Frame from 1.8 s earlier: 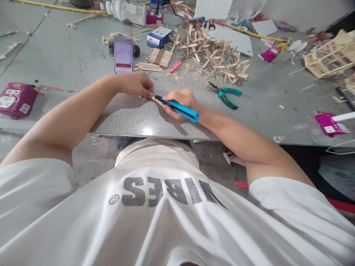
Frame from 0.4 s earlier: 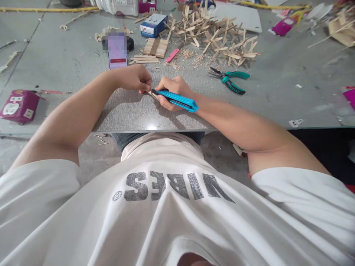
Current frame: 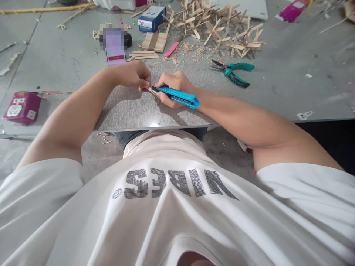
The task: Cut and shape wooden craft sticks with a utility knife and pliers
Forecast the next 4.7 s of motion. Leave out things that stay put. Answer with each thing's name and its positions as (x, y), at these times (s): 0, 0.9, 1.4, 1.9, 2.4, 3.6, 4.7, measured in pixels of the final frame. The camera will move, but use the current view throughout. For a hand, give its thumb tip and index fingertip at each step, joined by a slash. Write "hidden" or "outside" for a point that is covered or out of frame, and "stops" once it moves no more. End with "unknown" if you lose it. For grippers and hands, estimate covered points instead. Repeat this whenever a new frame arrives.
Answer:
left hand: (153, 91)/(145, 91) (150, 90)/(143, 90) (151, 90)/(143, 90) (150, 90)/(143, 90) (145, 86)/(142, 89) stops

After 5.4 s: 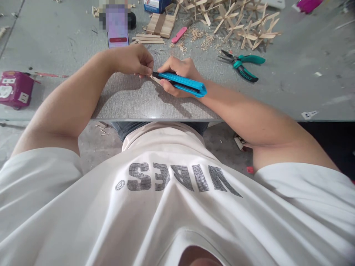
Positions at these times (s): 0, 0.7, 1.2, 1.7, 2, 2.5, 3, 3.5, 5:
blue utility knife: (181, 83) (179, 83) (180, 82) (182, 84) (182, 85) (184, 82) (196, 69) (191, 71) (182, 77)
left hand: (148, 75)/(145, 77) (148, 75)/(146, 78) (148, 74)/(143, 76) (148, 74)/(143, 77) (147, 74)/(143, 77) (149, 76)/(144, 77) (154, 72)/(152, 73) stops
right hand: (161, 81)/(158, 76) (158, 81)/(158, 77) (160, 81)/(157, 76) (160, 85)/(158, 79) (162, 85)/(159, 78) (164, 80)/(160, 74) (174, 67)/(172, 59) (170, 71)/(169, 63) (163, 81)/(159, 72)

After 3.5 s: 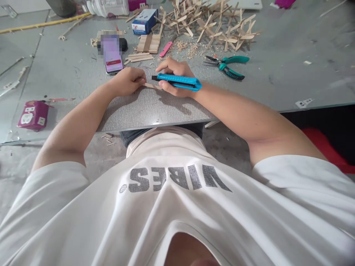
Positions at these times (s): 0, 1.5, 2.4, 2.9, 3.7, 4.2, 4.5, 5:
blue utility knife: (177, 81) (171, 87) (172, 86) (172, 89) (170, 86) stops
left hand: (145, 84)/(145, 87) (144, 84)/(144, 86) (145, 86)/(145, 89) (150, 85)/(144, 89) (150, 86)/(142, 89) (149, 87)/(142, 89) (152, 88)/(140, 89) (152, 78)/(142, 87)
right hand: (159, 84)/(158, 77) (154, 92)/(150, 85) stops

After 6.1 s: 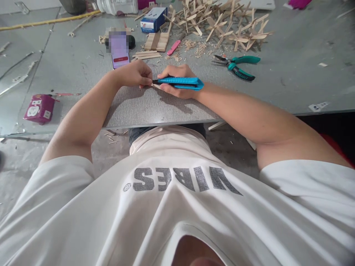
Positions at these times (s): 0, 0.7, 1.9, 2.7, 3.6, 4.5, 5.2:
blue utility knife: (179, 83) (179, 85) (187, 77) (209, 101) (187, 107) (185, 116) (182, 117)
wooden craft stick: (155, 86) (156, 86) (152, 96) (158, 109) (154, 115) stops
left hand: (154, 86)/(146, 87) (148, 85)/(145, 86) (149, 101)/(145, 101) (148, 115)/(150, 118) (155, 128)/(149, 120) (152, 126)/(149, 121) (152, 126)/(151, 120)
right hand: (160, 87)/(158, 83) (164, 88)/(161, 82) (165, 89)/(165, 86) (176, 98)/(175, 98) (161, 109)/(162, 107) (162, 115)/(160, 113) (159, 116)/(162, 116)

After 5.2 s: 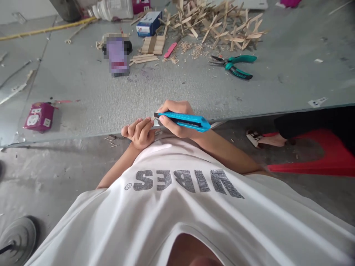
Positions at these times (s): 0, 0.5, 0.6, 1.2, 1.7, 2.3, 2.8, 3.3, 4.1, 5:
blue utility knife: (182, 120) (180, 124) (181, 123) (181, 125) (181, 126) (180, 111) (177, 114) (213, 67) (184, 88) (198, 78)
wooden craft stick: (153, 119) (152, 118) (152, 117) (151, 118) (151, 119) (153, 116) (155, 121) (158, 115) (147, 90) (150, 99)
left hand: (152, 129)/(151, 123) (156, 127)/(149, 121) (157, 126)/(149, 121) (155, 125)/(146, 120) (157, 128)/(148, 120) (158, 128)/(147, 123) (153, 132)/(154, 127) (162, 121)/(159, 112) (152, 100)/(147, 83) (152, 98)/(154, 91)
right hand: (159, 119)/(162, 119) (160, 120)/(161, 119) (160, 119)/(162, 119) (161, 121)/(161, 121) (161, 122)/(160, 121) (157, 108)/(158, 102) (154, 114)/(153, 104) (178, 65)/(173, 64) (163, 92)/(161, 84) (177, 87)/(170, 78)

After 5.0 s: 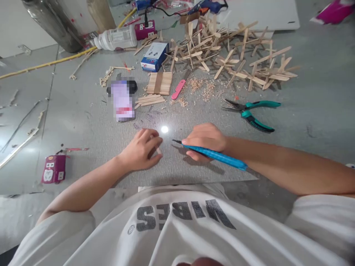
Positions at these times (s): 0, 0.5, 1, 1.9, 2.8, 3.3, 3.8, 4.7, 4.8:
blue utility knife: (211, 154) (202, 142) (214, 154) (208, 150) hidden hidden hidden (204, 132) (203, 129)
wooden craft stick: (158, 149) (158, 141) (172, 141) (168, 140) (163, 140) (163, 140) (163, 140) (171, 136) (171, 136)
left hand: (160, 152)/(161, 142) (159, 149)/(161, 132) (173, 144)/(178, 126) (168, 146)/(175, 132) unknown
right hand: (187, 154)/(180, 147) (180, 143)/(175, 137) (193, 158)/(184, 150) (189, 152)/(184, 149) unknown

